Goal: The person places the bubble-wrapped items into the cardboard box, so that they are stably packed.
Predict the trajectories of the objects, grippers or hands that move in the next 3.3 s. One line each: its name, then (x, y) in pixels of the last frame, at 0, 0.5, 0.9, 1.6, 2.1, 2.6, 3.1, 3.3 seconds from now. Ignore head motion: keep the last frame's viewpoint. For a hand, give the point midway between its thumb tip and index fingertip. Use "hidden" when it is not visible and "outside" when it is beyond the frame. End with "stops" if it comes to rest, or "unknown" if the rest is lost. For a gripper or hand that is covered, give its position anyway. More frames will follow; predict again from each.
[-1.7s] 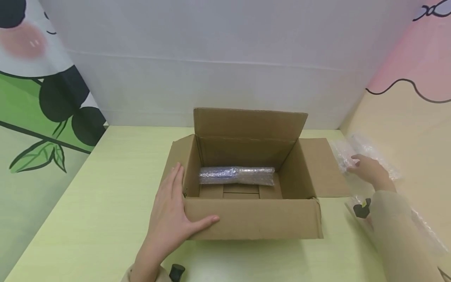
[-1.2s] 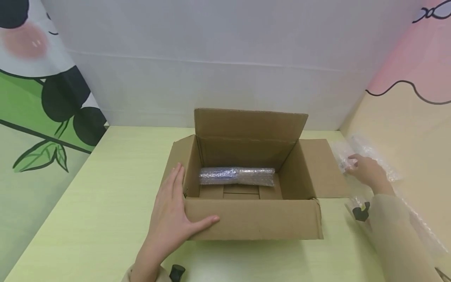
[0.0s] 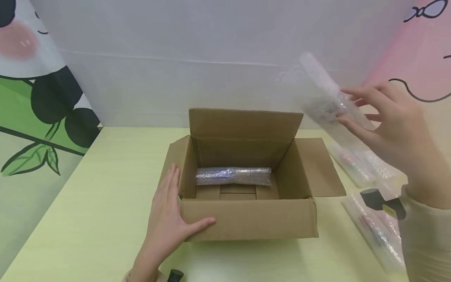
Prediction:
bubble-wrapped whitish item: (330, 103) (248, 153) (236, 179) (235, 193) (235, 196) stops
right hand: (333, 110) (247, 150) (226, 174) (224, 193) (227, 197) (227, 198) (233, 170) unknown

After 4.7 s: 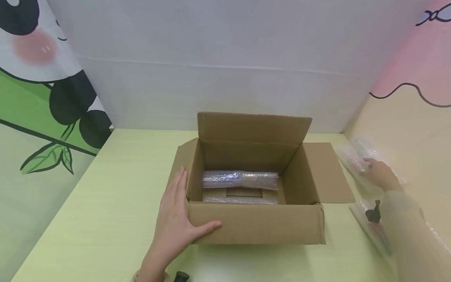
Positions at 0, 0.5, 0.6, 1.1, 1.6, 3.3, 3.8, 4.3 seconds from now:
bubble-wrapped pink and green item: (362, 168) (362, 168) (361, 167) (362, 168) (363, 163) (340, 113) (294, 128) (260, 147)
right hand: (352, 165) (351, 166) (351, 166) (352, 166) (352, 159) (345, 122) (305, 136) (268, 150)

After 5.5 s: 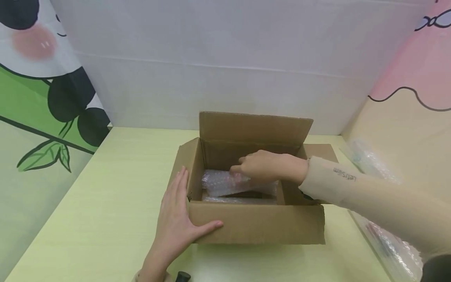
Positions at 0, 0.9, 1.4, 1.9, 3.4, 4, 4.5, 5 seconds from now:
right hand: (233, 181) (232, 187) (232, 183) (234, 188) (317, 141) (370, 174) (371, 206) (370, 221)

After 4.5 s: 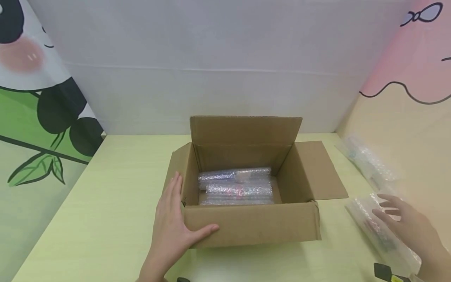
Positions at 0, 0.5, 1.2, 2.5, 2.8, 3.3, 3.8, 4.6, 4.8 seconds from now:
bubble-wrapped dark pink item: (378, 230) (379, 230) (381, 227) (393, 163) (364, 140) (305, 138) (258, 153) (235, 176) (235, 177)
right hand: (366, 202) (367, 216) (369, 223) (384, 162) (357, 143) (300, 136) (251, 151) (226, 173) (227, 174)

